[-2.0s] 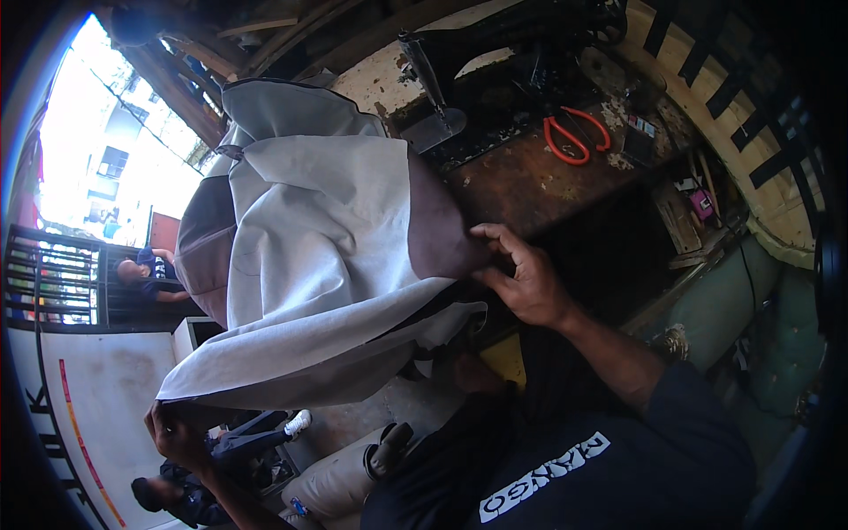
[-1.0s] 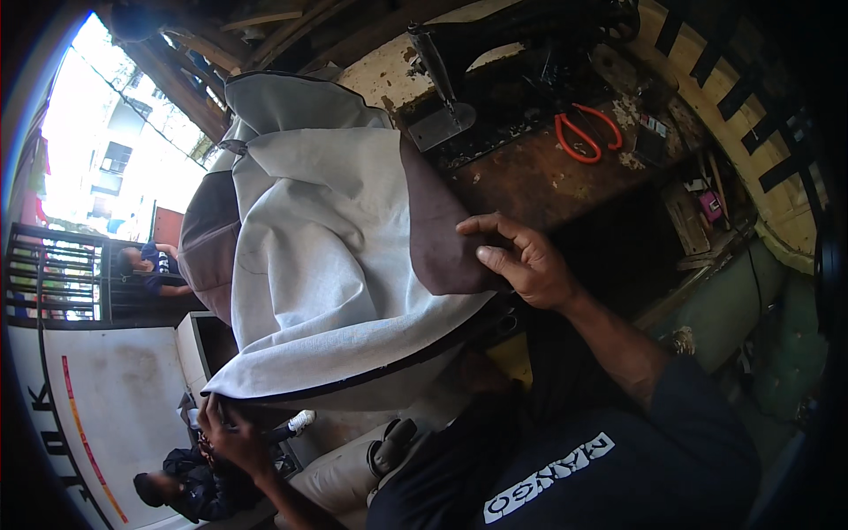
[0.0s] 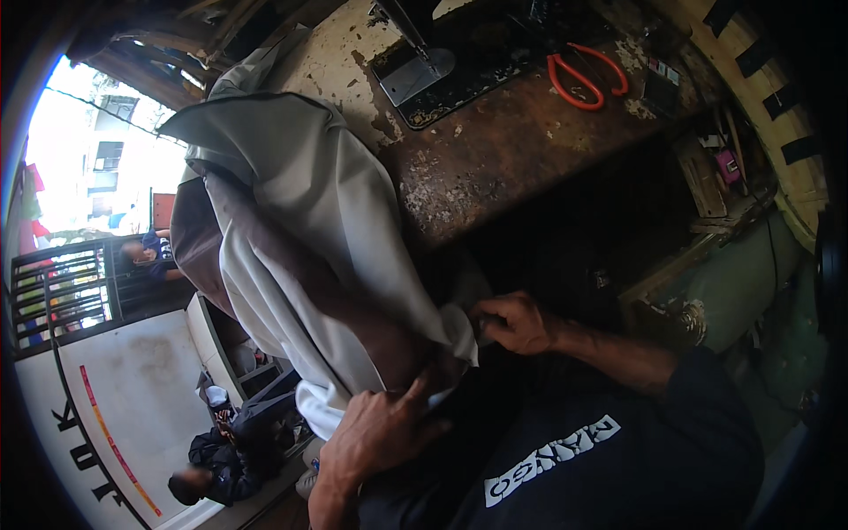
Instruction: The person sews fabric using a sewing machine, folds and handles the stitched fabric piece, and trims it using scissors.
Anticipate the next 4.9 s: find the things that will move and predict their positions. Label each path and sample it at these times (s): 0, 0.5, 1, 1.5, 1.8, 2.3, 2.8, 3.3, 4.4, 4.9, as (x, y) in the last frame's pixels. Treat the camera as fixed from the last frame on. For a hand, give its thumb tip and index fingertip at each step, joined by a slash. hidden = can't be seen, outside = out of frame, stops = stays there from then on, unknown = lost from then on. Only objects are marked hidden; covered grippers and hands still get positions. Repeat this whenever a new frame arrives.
grey and brown stitched fabric cover: (305, 265) (287, 249) (298, 322) (290, 313) stops
left hand: (428, 417)/(426, 369) (375, 298)/(360, 304) (447, 349)/(441, 321) (399, 311)/(399, 304) (420, 322)/(425, 309) (396, 305)/(395, 294) (419, 301)/(418, 291) (422, 300)/(421, 291) (437, 297)/(440, 279) (434, 282)/(430, 271)
right hand: (488, 331)/(476, 319) (496, 307)/(491, 302) (461, 288)/(461, 298) (449, 320)/(443, 301) (454, 328)/(441, 300) (463, 302)/(445, 291) (452, 299)/(454, 275) (471, 295)/(457, 288) (483, 274)/(479, 265) (487, 268)/(478, 261)

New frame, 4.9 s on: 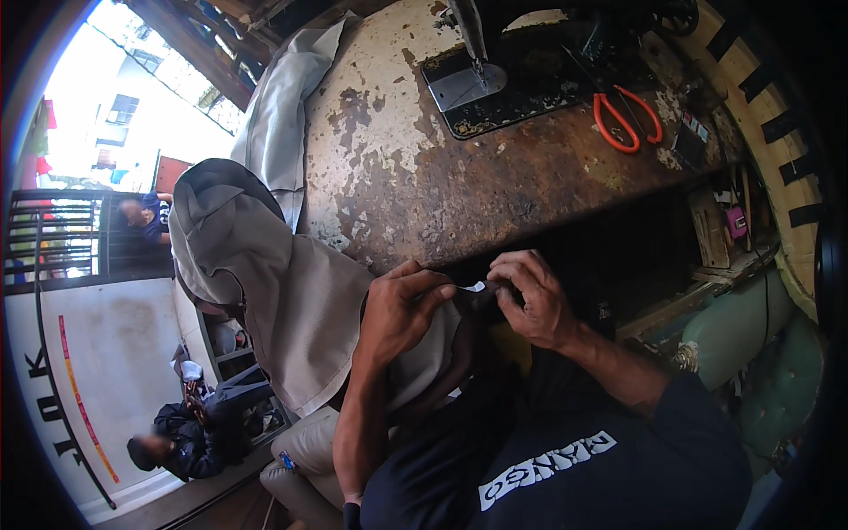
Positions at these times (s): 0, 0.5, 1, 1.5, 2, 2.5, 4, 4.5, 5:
grey and brown stitched fabric cover: (299, 298) (297, 300) (298, 300) (278, 260) (284, 231) (291, 235) (325, 232) (326, 232) (325, 239)
orange-handled scissors: (610, 94) (610, 94) (610, 94) (610, 94) (610, 94) (610, 94) (610, 94) (608, 104) (638, 184)
left hand: (450, 292)/(447, 281) (448, 292)/(446, 280) (449, 292)/(447, 280) (487, 220)/(479, 203) (465, 181)/(460, 172) (482, 192)/(477, 179) (516, 223)/(519, 215) (516, 224)/(520, 217) (520, 233)/(525, 226)
right hand: (503, 286)/(497, 277) (502, 288)/(493, 282) (503, 289)/(494, 282) (552, 230)/(547, 213) (528, 229)/(520, 200) (535, 214)/(538, 187) (565, 186)/(570, 164) (622, 131)/(625, 89) (657, 210)/(651, 150)

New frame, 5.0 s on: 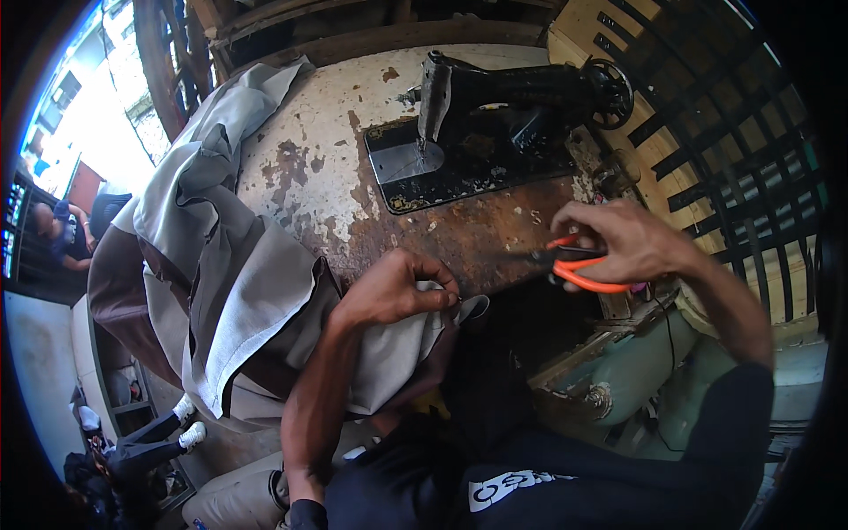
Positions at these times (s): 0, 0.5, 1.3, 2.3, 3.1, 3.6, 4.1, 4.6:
orange-handled scissors: (559, 260) (551, 283) (542, 282) (551, 281) (592, 257) (535, 187) (535, 187) (535, 206)
left hand: (448, 304)/(451, 297) (456, 309)/(458, 299) (456, 305)/(458, 297) (452, 301)/(453, 296) (446, 284)/(446, 276) (446, 291)/(446, 286) (441, 284)/(440, 283) (441, 304)/(445, 294)
right hand: (575, 280)/(571, 230) (568, 314)/(602, 264) (555, 325)/(594, 264) (563, 324)/(600, 264) (598, 279)/(614, 244) (460, 307)/(462, 299) (517, 226)/(510, 195) (539, 216)/(534, 180)

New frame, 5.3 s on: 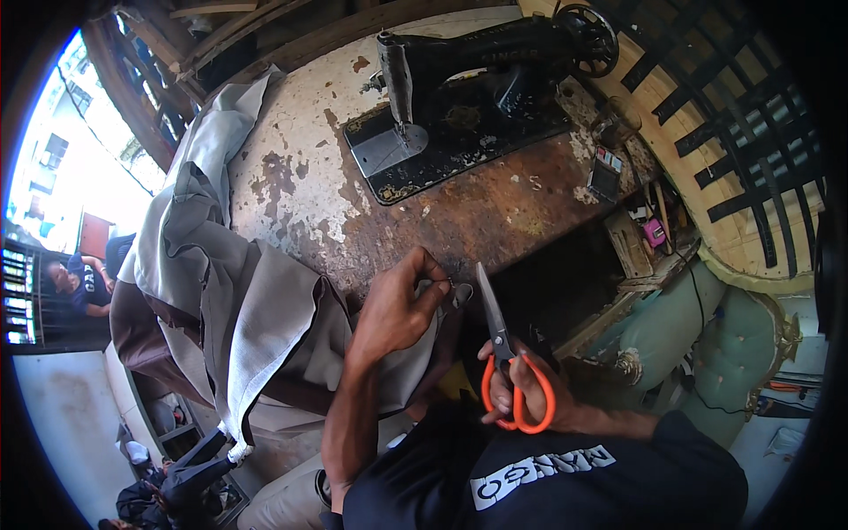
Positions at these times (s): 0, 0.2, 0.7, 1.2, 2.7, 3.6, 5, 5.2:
orange-handled scissors: (504, 352) (509, 340) (499, 284) (505, 316) (493, 342) (493, 285) (491, 342) (511, 315)
left hand: (441, 287)/(436, 279) (440, 290)/(431, 284) (442, 297)/(432, 296) (446, 291)/(433, 283) (434, 292)/(425, 293) stops
right hand: (494, 373)/(473, 356) (471, 359)/(476, 322) (464, 300)/(477, 260) (479, 326)/(474, 307) (468, 358)/(482, 350) (465, 292)/(474, 294) (466, 358)/(475, 351) (466, 337)/(477, 313)

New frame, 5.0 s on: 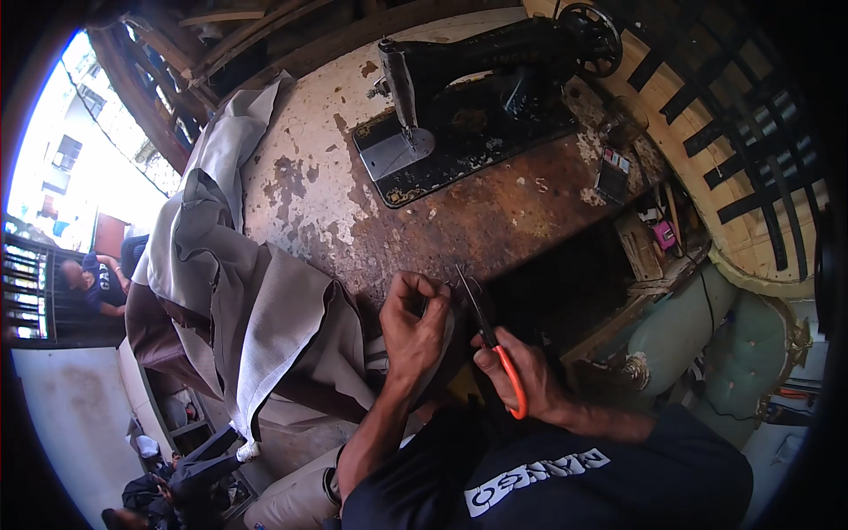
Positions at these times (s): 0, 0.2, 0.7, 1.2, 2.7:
orange-handled scissors: (493, 343) (512, 317) (509, 301) (469, 311) (501, 323)
left hand: (443, 294)/(430, 295) (443, 296)/(426, 296) (415, 279)/(393, 283) (418, 283)/(398, 283) (428, 316)/(428, 299)
right hand: (470, 359)/(481, 352) (470, 338)/(483, 314) (492, 312)/(497, 303) (455, 325)/(459, 312) (461, 345)/(468, 308)

